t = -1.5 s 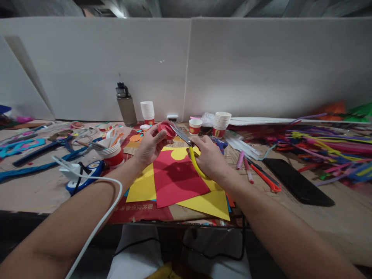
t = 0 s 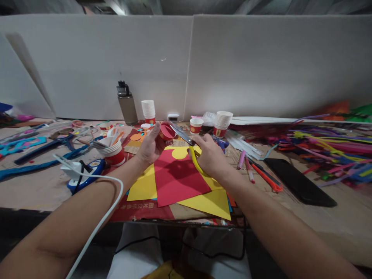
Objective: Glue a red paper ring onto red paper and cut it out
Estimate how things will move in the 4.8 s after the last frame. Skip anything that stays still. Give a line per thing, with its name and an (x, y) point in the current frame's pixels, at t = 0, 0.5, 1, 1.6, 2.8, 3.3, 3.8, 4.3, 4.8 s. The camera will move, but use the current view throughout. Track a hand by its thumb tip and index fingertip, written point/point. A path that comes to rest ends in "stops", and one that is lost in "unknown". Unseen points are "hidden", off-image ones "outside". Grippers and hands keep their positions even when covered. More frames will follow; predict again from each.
left hand: (159, 121)/(169, 124) (158, 119)/(168, 124) (152, 117)/(166, 124) (157, 119)/(166, 128) (154, 119)/(167, 126) stops

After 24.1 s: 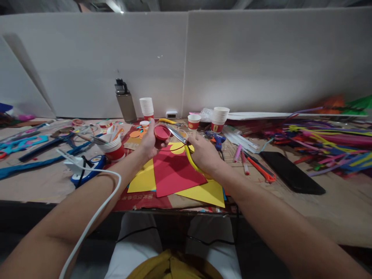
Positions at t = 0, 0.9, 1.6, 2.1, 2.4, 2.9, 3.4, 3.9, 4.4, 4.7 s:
red paper ring with round base: (162, 133) (163, 133) (162, 133) (169, 131) (171, 131) (160, 128) (169, 142) (167, 143) (172, 151) hidden
left hand: (152, 114)/(165, 128) (154, 115)/(167, 130) (154, 115)/(171, 126) (166, 124)/(173, 121) (169, 133)/(173, 120) (156, 120)/(167, 119) (169, 135)/(172, 134) (170, 139)/(172, 136) (174, 144)/(177, 144) (186, 147)/(183, 150)

